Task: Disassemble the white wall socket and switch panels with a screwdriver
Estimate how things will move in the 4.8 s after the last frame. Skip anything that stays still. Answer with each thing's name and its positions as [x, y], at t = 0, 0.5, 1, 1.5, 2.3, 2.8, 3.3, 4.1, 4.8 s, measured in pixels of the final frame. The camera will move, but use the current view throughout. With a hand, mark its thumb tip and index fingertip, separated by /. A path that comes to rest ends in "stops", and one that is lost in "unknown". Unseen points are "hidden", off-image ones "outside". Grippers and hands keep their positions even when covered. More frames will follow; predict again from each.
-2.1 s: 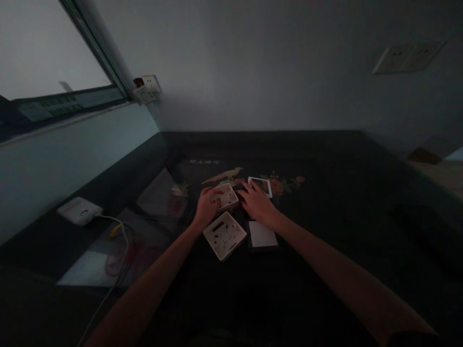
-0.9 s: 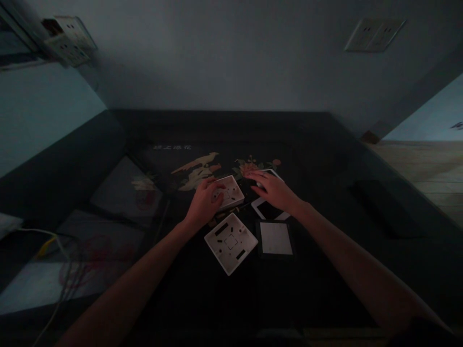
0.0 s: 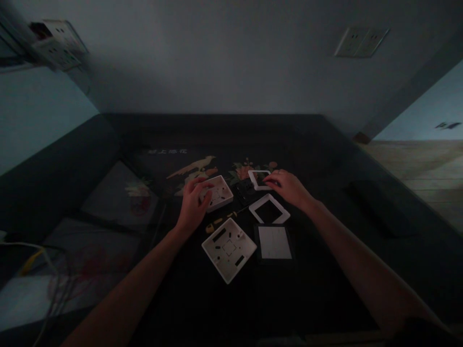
white square faceplate frame: [262, 179] [261, 179] [272, 171] [265, 170] stops
white square mounting box: [229, 250] [229, 250] [229, 250] [229, 250] [229, 250] [229, 250] [232, 253] [237, 262] [238, 263]
dark gray switch module: [274, 243] [274, 243] [274, 243] [274, 243] [274, 243] [274, 243] [274, 245] [314, 242] [313, 238]
left hand: [208, 191]/[212, 187] [209, 192]/[213, 188] [209, 194]/[214, 190] [209, 194]/[215, 190] [209, 194]/[215, 190] [208, 193]/[214, 189] [226, 232]/[239, 223] [234, 292]/[257, 252] [218, 228]/[223, 219]
right hand: [262, 186]/[261, 179] [262, 190]/[259, 183] [268, 181]/[267, 174] [259, 185]/[257, 178] [243, 174]/[242, 167] [254, 186]/[254, 184] [272, 272]/[256, 232] [306, 256]/[300, 224] [254, 239]/[246, 226]

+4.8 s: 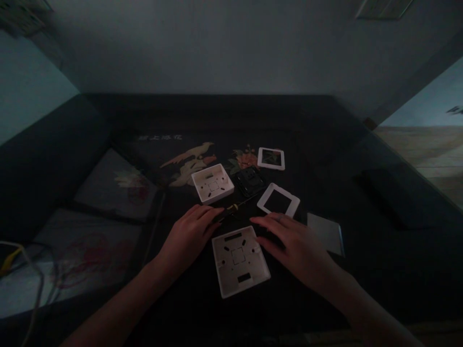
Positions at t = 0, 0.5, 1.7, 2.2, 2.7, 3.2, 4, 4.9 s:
white square mounting box: [240, 260] [240, 260] [240, 260] [240, 256] [242, 250] [248, 253] stops
dark gray switch module: [325, 234] [325, 234] [325, 234] [325, 234] [325, 234] [325, 234] [289, 223] [198, 207]
yellow and black screwdriver: [229, 209] [216, 208] [199, 212] [199, 212] [199, 212] [199, 212] [199, 212] hidden
white rectangular rocker cover: hidden hidden hidden hidden hidden hidden [299, 225] [206, 206]
white rectangular rocker cover: hidden hidden hidden hidden hidden hidden [279, 221] [187, 208]
left hand: [217, 222]/[223, 211] [200, 218]/[206, 209] [213, 232]/[218, 230] [218, 234]/[225, 234] [221, 230]/[228, 227] [214, 226]/[224, 222] [225, 235]/[235, 232] [204, 217]/[184, 177]
right hand: [257, 234]/[249, 220] [260, 240]/[250, 225] [265, 245]/[255, 222] [262, 283]/[247, 221] [261, 283]/[251, 219] [292, 205]/[287, 186] [285, 242]/[284, 197] [259, 211]/[248, 204]

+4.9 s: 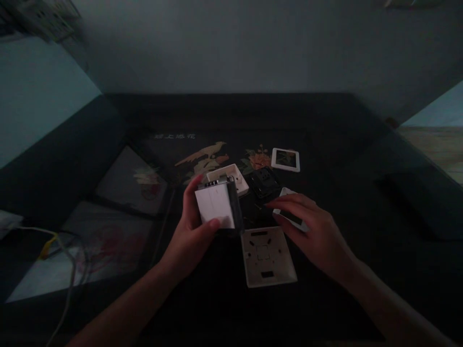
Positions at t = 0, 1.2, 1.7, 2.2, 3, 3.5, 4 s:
dark gray switch module: [219, 207] [225, 218] [229, 219] [230, 220] [227, 220] [231, 220] [231, 221]
yellow and black screwdriver: hidden [362, 208] [344, 217] [330, 223] [314, 218] [350, 198] [304, 211]
white rectangular rocker cover: [224, 206] [231, 217] [237, 218] [236, 217] [232, 217] [237, 218] [238, 219]
white rectangular rocker cover: [207, 207] [214, 219] [219, 222] [217, 222] [214, 220] [218, 220] [218, 221]
left hand: [225, 217]/[202, 176] [238, 227]/[230, 196] [246, 237]/[234, 204] [247, 241]/[232, 204] [244, 239]/[229, 201] [244, 237]/[233, 201] [239, 234]/[231, 201]
right hand: [276, 213]/[265, 205] [339, 205]/[422, 183] unknown

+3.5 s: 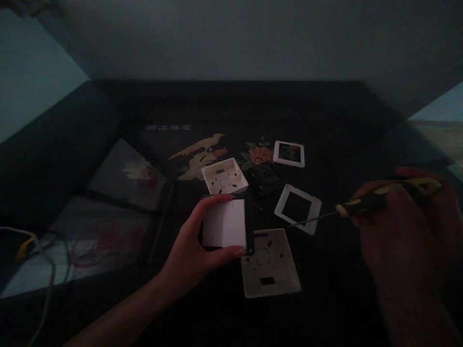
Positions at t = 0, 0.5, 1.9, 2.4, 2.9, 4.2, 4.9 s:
dark gray switch module: [227, 224] [227, 223] [238, 239] [251, 242] [271, 250] [270, 242] [276, 241]
yellow and black screwdriver: [370, 200] [312, 213] [295, 240] [268, 206] stops
white rectangular rocker cover: [234, 223] [234, 222] [249, 243] [264, 250] [255, 267] [195, 210] [195, 210]
white rectangular rocker cover: [213, 224] [213, 224] [225, 240] [238, 249] hidden [255, 229] [274, 240]
left hand: [243, 243]/[230, 201] [237, 239]/[228, 200] [258, 269]/[250, 217] [275, 275]/[260, 225] [276, 334]/[259, 223] [238, 228]/[237, 218] [240, 244]/[240, 217]
right hand: [376, 190]/[406, 174] [308, 215]/[305, 210] [308, 240]/[297, 229] [276, 251]/[271, 239] [290, 245]/[279, 230] [279, 276]/[277, 235] [276, 268]/[272, 250]

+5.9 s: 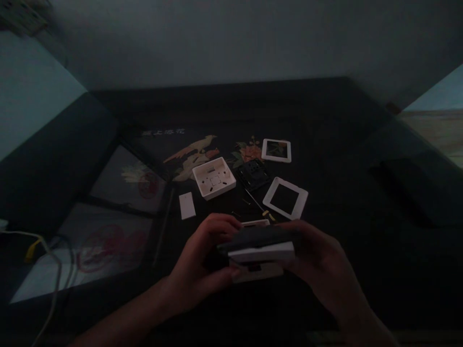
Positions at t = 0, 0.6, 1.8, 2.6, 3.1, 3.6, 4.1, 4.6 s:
dark gray switch module: [260, 244] [332, 208] [307, 234] [295, 239] [297, 242] [297, 240] [315, 235] [311, 237]
yellow and black screwdriver: [265, 213] [283, 230] [187, 194] [203, 203] [210, 208] [214, 206] [216, 199] [228, 201]
white rectangular rocker cover: [262, 254] [332, 197] [307, 231] [290, 238] [289, 242] [294, 243] [312, 231] [306, 234]
left hand: [243, 266]/[237, 240] [274, 218]/[280, 218] [160, 185]/[149, 163] unknown
right hand: [269, 254]/[269, 236] [355, 206]/[336, 200] [308, 218]/[307, 205] [285, 232]/[302, 216] [285, 234]/[300, 217] [291, 232]/[303, 217] [308, 220]/[323, 209] [304, 223]/[317, 211]

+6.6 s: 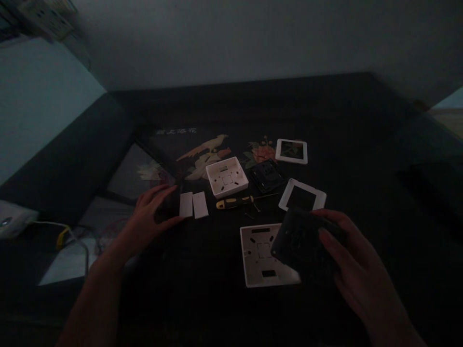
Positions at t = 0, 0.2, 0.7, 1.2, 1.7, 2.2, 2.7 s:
dark gray switch module: [307, 245] [302, 232] [277, 234] [263, 223] [224, 183] [261, 224] [269, 239]
left hand: [181, 212]/[176, 188] [174, 199]/[176, 187] [259, 233]/[259, 218] [244, 219]/[242, 207] [210, 191]/[206, 174] [247, 232]/[242, 194] [262, 278]/[252, 204]
right hand: [316, 226]/[311, 217] [311, 226]/[310, 209] [281, 230]/[280, 200] [300, 212]/[287, 200] [298, 213]/[291, 206] [269, 257]/[272, 199] [283, 274]/[278, 208]

